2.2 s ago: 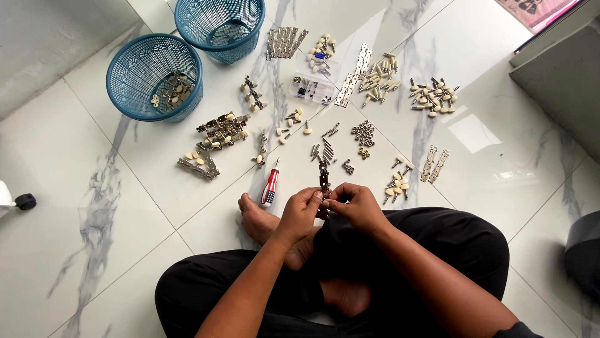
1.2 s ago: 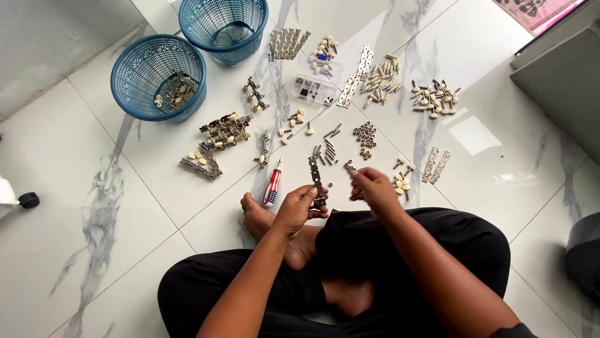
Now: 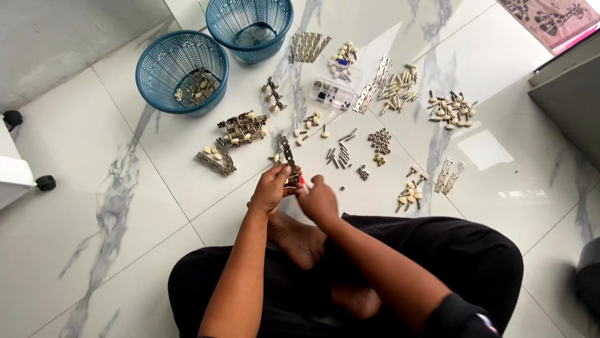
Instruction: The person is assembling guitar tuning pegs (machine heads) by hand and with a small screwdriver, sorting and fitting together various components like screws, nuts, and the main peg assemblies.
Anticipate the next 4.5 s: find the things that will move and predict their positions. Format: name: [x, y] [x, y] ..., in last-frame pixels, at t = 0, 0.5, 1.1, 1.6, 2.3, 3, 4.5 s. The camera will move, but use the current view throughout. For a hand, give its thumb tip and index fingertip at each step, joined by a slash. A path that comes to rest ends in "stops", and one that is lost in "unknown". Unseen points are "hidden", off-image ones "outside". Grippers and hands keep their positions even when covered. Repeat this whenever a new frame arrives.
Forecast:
dark metal tuning peg plate assembly: [290, 161] [327, 181] [325, 181] [327, 182] [324, 181] stops
stars-and-stripes screwdriver: [303, 185] [377, 201] [355, 215] [353, 214] [348, 214] stops
left hand: [289, 168]/[298, 167] [324, 187]/[331, 187] [322, 187]/[330, 187] [324, 187]/[332, 187] [322, 186]/[329, 185] stops
right hand: [297, 192]/[312, 185] [387, 209]/[385, 206] [357, 223]/[363, 212] [354, 221]/[361, 211] [352, 229]/[361, 215] [353, 222]/[356, 211] [354, 224]/[363, 217]

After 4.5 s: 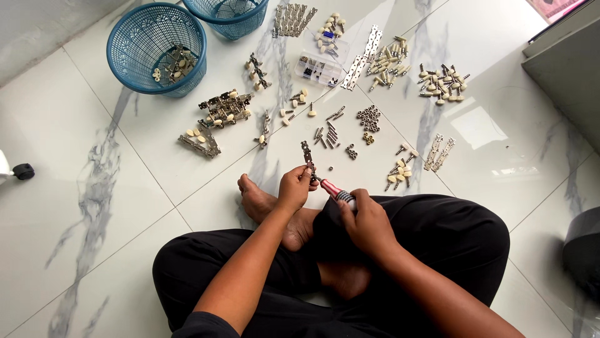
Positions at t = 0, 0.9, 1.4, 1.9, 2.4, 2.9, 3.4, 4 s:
left hand: [307, 168]/[314, 167] [308, 169]/[315, 167] [309, 168]/[316, 166] [308, 168]/[315, 167] [308, 167]/[316, 166] [308, 169]/[314, 168] [304, 165]/[308, 163] [303, 165]/[305, 155]
right hand: [342, 204]/[351, 197] [344, 197]/[346, 184] [342, 198]/[344, 185] [333, 206]/[344, 204] [340, 204]/[342, 182] [336, 207]/[342, 188] [340, 200]/[341, 187] [338, 205]/[341, 199]

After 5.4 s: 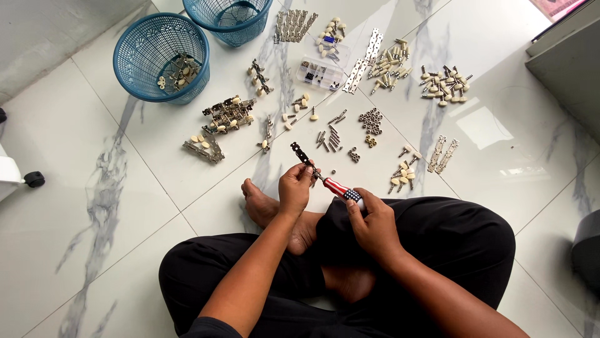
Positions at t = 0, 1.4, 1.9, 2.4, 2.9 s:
dark metal tuning peg plate assembly: [305, 160] [307, 162] [305, 161] [305, 162] [285, 152]
stars-and-stripes screwdriver: [340, 191] [332, 203] [330, 203] [335, 201] [328, 195]
left hand: [310, 167]/[313, 163] [309, 168]/[313, 166] [309, 168]/[311, 164] [310, 169]/[312, 163] [292, 158]/[293, 151]
right hand: [351, 200]/[353, 187] [339, 211]/[337, 214] [340, 211]/[333, 213] [336, 218]/[342, 212] [333, 210]/[341, 203]

